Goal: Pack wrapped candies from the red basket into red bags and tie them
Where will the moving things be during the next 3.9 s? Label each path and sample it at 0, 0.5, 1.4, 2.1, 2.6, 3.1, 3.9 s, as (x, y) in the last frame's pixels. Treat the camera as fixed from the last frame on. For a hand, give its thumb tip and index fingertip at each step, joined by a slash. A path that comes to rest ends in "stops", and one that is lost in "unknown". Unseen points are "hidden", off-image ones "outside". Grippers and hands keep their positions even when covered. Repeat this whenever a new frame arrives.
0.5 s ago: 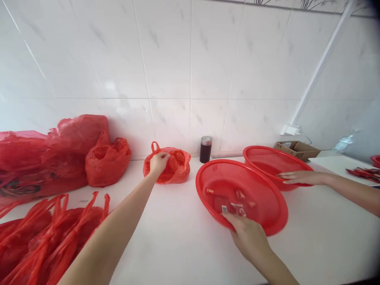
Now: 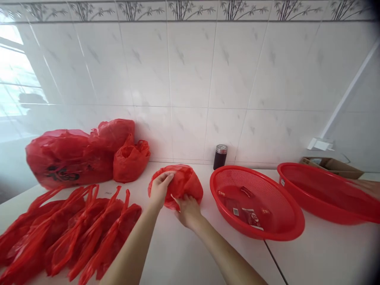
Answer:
small red bag stuffed with bags: (176, 187) (180, 165) (184, 164) stops
empty red plastic bag: hidden hidden (195, 226) (202, 234) (191, 256) (207, 255) (207, 262)
right hand: (174, 211)/(174, 198) (179, 183)/(180, 174) (247, 220)/(247, 212) (249, 237)/(248, 227) (219, 266)/(216, 265) (227, 260)/(226, 220) unknown

